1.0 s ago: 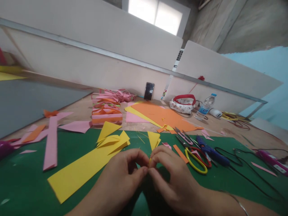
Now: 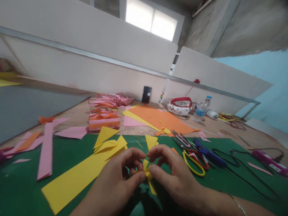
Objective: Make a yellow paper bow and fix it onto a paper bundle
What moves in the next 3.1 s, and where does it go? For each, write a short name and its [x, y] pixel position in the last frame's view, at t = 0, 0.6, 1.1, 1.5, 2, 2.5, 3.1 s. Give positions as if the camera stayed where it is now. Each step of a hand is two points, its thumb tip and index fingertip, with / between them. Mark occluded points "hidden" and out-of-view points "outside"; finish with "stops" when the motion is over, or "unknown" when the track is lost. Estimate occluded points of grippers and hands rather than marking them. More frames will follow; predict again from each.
left hand: [147, 172]/[146, 161] [146, 173]/[143, 171] [146, 171]/[147, 168] [150, 172]/[145, 178] [152, 171]/[146, 173] [147, 173]/[145, 169] [144, 172]/[140, 153]
right hand: [151, 170]/[148, 160] [148, 178]/[141, 160] [150, 179]/[143, 164] [151, 174]/[146, 159] [153, 177]/[153, 179] [151, 173]/[150, 171] [154, 170]/[150, 175]

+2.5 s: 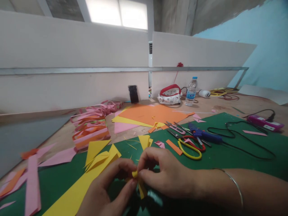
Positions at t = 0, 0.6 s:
left hand: [137, 177]/[135, 173] [135, 176]/[130, 158]

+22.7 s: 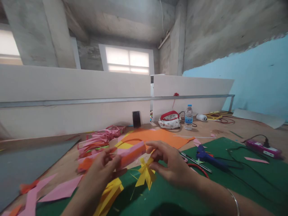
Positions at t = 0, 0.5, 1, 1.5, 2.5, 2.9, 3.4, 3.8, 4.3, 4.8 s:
yellow paper bow: [146, 168] [144, 169] [147, 169] [149, 171] [150, 179] [150, 180] [149, 185] [143, 171] [140, 173] [140, 176]
pink paper bundle with orange handle: [128, 156] [139, 163] [141, 161] [142, 162] [146, 164] [147, 167] [146, 171] [141, 168] [139, 169] [138, 170]
left hand: [123, 152]/[118, 149] [139, 160]/[136, 159] [139, 162]/[138, 159] [141, 163]/[139, 159] [143, 167]/[141, 158] [146, 170]/[145, 161] [145, 166]/[145, 162] unknown
right hand: [152, 166]/[145, 145] [151, 167]/[143, 148] [153, 163]/[146, 147] [154, 162]/[147, 150] [150, 171]/[147, 144] [151, 171]/[145, 149] [153, 176]/[145, 148] [148, 167]/[146, 148] [147, 174]/[141, 159] [147, 176]/[141, 160]

